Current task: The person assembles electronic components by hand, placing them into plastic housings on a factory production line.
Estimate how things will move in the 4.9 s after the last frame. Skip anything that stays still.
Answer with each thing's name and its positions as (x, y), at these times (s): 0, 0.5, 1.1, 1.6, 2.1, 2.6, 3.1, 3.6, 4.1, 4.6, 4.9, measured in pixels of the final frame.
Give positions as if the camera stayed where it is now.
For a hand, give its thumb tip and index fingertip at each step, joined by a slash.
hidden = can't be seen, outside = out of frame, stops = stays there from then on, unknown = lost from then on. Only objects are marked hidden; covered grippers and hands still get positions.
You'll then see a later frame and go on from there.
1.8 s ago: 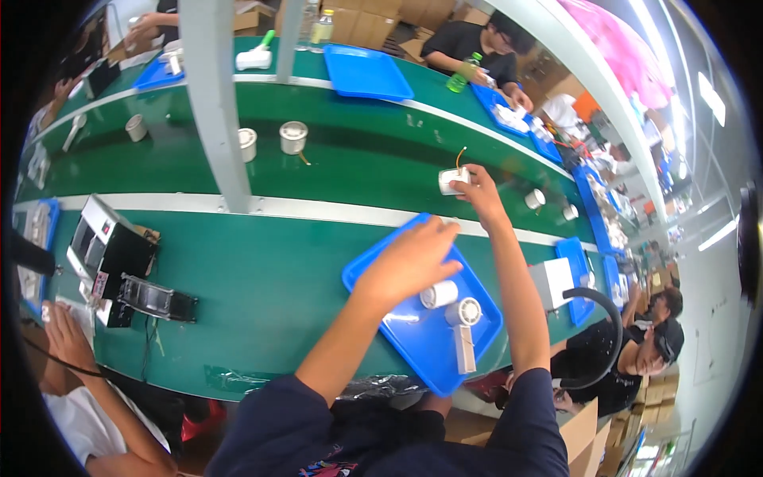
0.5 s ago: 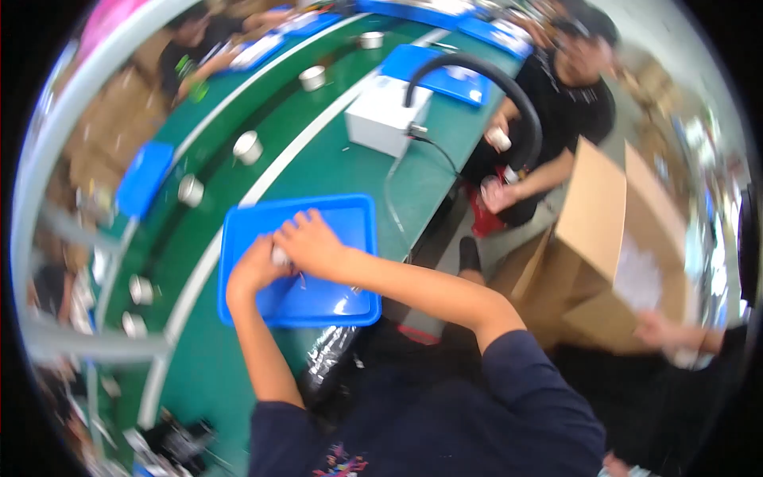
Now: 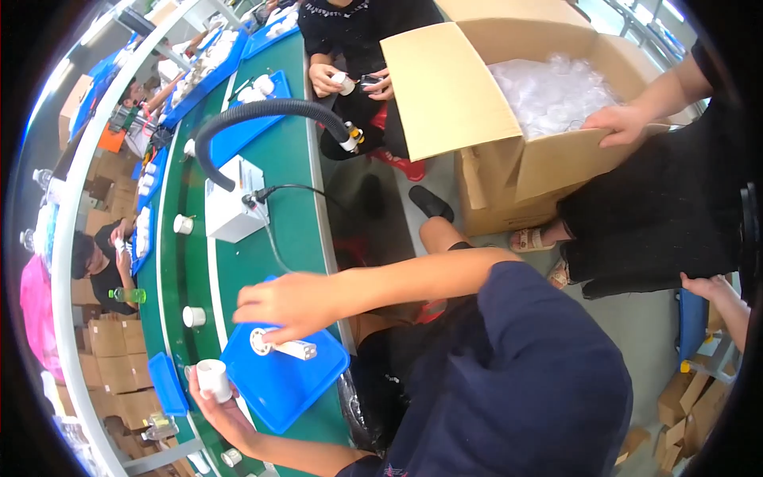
white cylindrical fan head with wire: (213, 379) (324, 296) (376, 233) (375, 163) (366, 175) (368, 171) (375, 194) (383, 263) (373, 246) (366, 236) (367, 251)
clear plastic housing: hidden hidden hidden (473, 29) (427, 222) (422, 185) (404, 163) (372, 168) (368, 168) (392, 180) (391, 213)
left hand: (198, 392)/(196, 370) (294, 312)/(311, 287) (366, 234)/(369, 226) (362, 156)/(371, 160) (357, 174)/(369, 167) (370, 169)/(359, 172) (362, 190)/(381, 190) (371, 259)/(385, 258) (360, 247)/(372, 243) (379, 243)/(358, 233) (384, 260)/(360, 242)
right hand: (273, 340)/(248, 319) (490, 40)/(501, 35) (474, 80)/(480, 61) (467, 47)/(480, 7) (431, 242)/(421, 203) (417, 188)/(420, 175) (404, 174)/(406, 151) (374, 157)/(370, 163) (373, 177)/(366, 153) (387, 178)/(393, 171) (393, 214)/(398, 190)

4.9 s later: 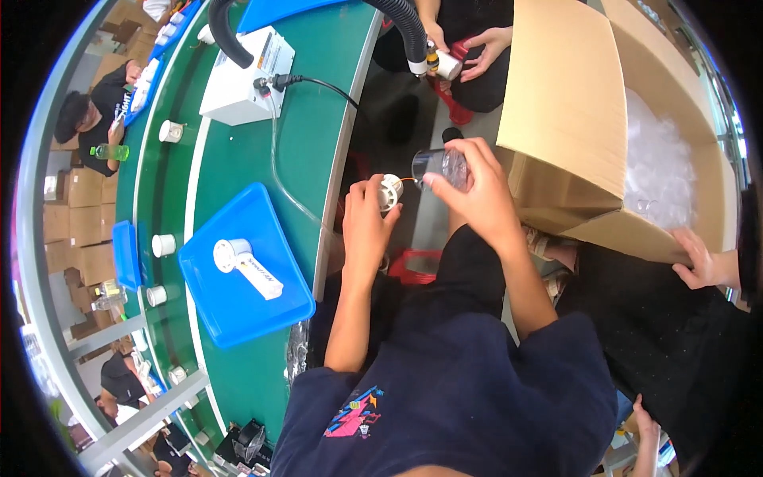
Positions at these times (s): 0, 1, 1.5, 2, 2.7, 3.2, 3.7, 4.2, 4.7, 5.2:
white cylindrical fan head with wire: (389, 192) (407, 236) (407, 248) (402, 259) (395, 251) (389, 229) (384, 227) (395, 233) stops
clear plastic housing: (438, 169) (438, 227) (415, 247) (405, 259) (396, 250) (389, 229) (384, 227) (395, 233) stops
left hand: (401, 207)/(385, 176) (407, 260)/(400, 221) (407, 274)/(395, 223) (407, 287)/(390, 230) (413, 271)/(371, 217) (395, 253)/(371, 202) (370, 232)/(371, 204) (363, 234)/(376, 221) (386, 237)/(389, 221) (375, 234)/(401, 221)
right hand: (440, 173)/(459, 147) (430, 208)/(427, 215) (413, 219)/(414, 237) (407, 229)/(404, 247) (410, 220)/(401, 235) (414, 223)/(396, 223) (422, 230)/(401, 252) (407, 258)/(400, 211) (403, 250)/(399, 208) (409, 260)/(410, 206)

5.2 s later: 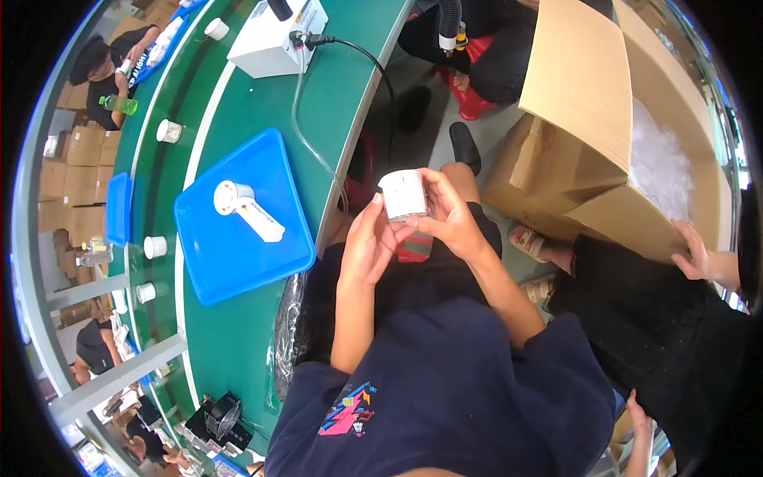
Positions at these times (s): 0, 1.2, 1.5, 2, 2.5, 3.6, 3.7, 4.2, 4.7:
white cylindrical fan head with wire: (403, 194) (408, 218) (226, 214) (155, 218) (143, 240) stops
clear plastic housing: (403, 194) (408, 218) (226, 214) (155, 218) (143, 240) stops
left hand: (379, 194)/(405, 186) (427, 234)/(400, 197) (391, 259)/(380, 243) (384, 251)/(400, 252) (349, 235)/(354, 230) (414, 260)/(420, 244) (407, 255)/(411, 239) (310, 258)/(303, 242) (307, 223)/(292, 208)
right hand: (412, 223)/(415, 171) (428, 210)/(419, 184) (287, 189)/(257, 141) (165, 214)/(149, 203) (160, 230)/(148, 215) (627, 62)/(627, 68) (602, 63)/(604, 64) (594, 74)/(597, 66) (640, 56)/(652, 55)

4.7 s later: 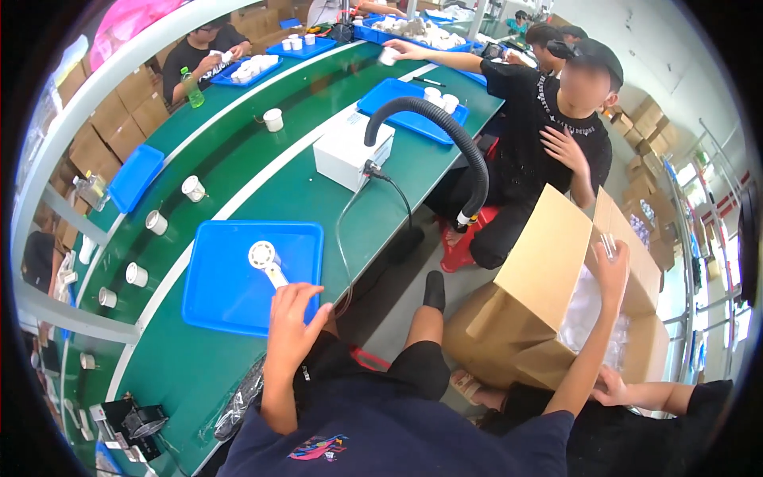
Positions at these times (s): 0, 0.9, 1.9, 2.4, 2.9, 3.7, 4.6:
clear plastic housing: (608, 246) (584, 256) hidden hidden hidden hidden hidden
white fan head with clear shell: (263, 255) (272, 255) (275, 248) (278, 260) (349, 303) (370, 315) (376, 331)
white plastic fan handle: (278, 279) (267, 280) (272, 275) (271, 286) (318, 323) (344, 329) (409, 341)
left hand: (326, 306)/(321, 290) (280, 283)/(265, 263) (285, 278)/(278, 265) (280, 286)/(271, 273) (316, 332)/(316, 311) (347, 342)/(339, 325) (386, 355)/(376, 304)
right hand: (601, 246)/(613, 243) (588, 252)/(591, 242) (577, 278)/(583, 277) (600, 276)/(615, 266) (352, 311)/(349, 283) (383, 305)/(372, 293) (397, 311)/(361, 325)

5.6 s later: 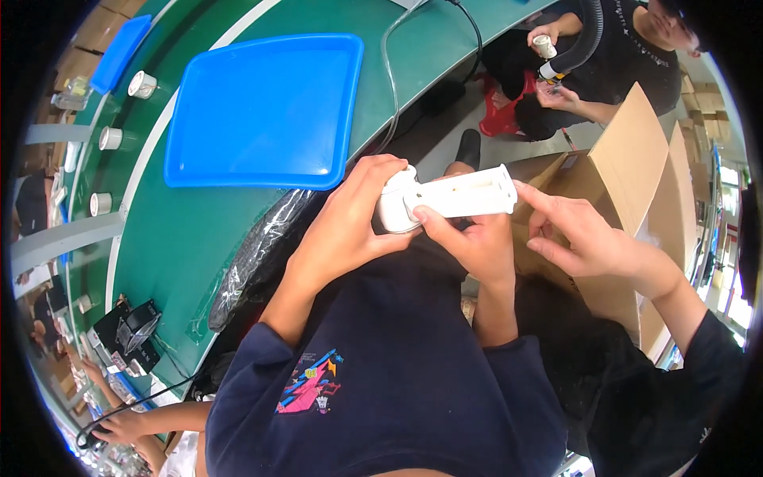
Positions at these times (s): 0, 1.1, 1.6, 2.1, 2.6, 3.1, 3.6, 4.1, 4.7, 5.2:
white fan head with clear shell: (399, 200) (381, 187) (368, 188) (336, 182) (331, 178) (319, 182) (272, 183) (228, 196) (230, 204) (235, 202)
white plastic fan handle: (465, 196) (435, 160) (421, 150) (420, 153) (417, 155) (422, 140) (337, 118) (299, 89) (285, 121) (282, 127)
left hand: (404, 231)/(408, 164) (401, 211)/(372, 155) (389, 211)/(364, 154) (371, 213)/(337, 146) (357, 210)/(340, 152) (342, 201)/(338, 177) (286, 195)/(284, 158) (245, 198)/(225, 168) (270, 211)/(222, 174) (283, 209)/(214, 177)
right hand: (421, 211)/(427, 193) (399, 187)/(403, 184) (395, 181)/(403, 178) (395, 183)/(392, 165) (392, 182)/(388, 160) (396, 165)/(393, 156) (343, 126)/(338, 148) (306, 92)/(328, 110) (303, 129)/(336, 114) (306, 141)/(326, 118)

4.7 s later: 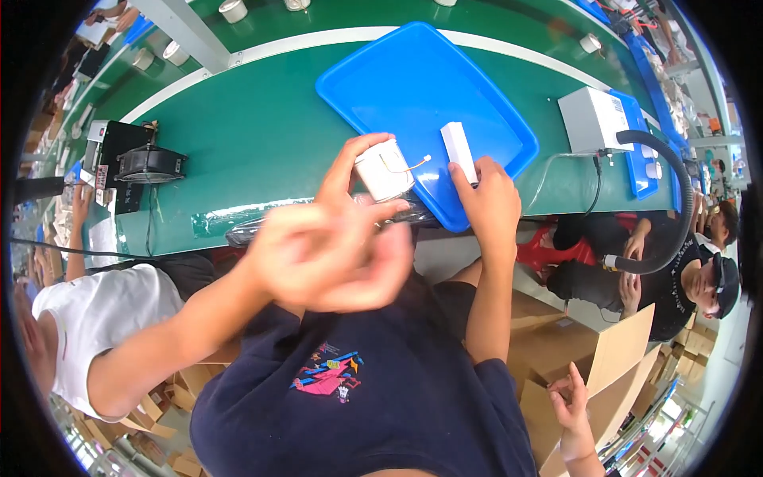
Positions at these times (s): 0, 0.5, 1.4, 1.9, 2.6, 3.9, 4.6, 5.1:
white fan head with clear shell: (384, 169) (391, 174) (408, 182) (411, 184) (396, 174) (332, 116) stops
left hand: (406, 206)/(393, 140) (413, 214)/(390, 136) (423, 226)/(415, 148) (428, 222)/(420, 150) (414, 213)/(403, 141) (373, 175)/(331, 115) (345, 176)/(341, 169) (352, 181)/(348, 176)
right hand: (458, 166)/(481, 177) (451, 175)/(475, 174) (465, 188)/(491, 173) (452, 206)/(471, 186) outside (589, 431)/(585, 413) (481, 216)/(487, 226) (510, 184)/(508, 197)

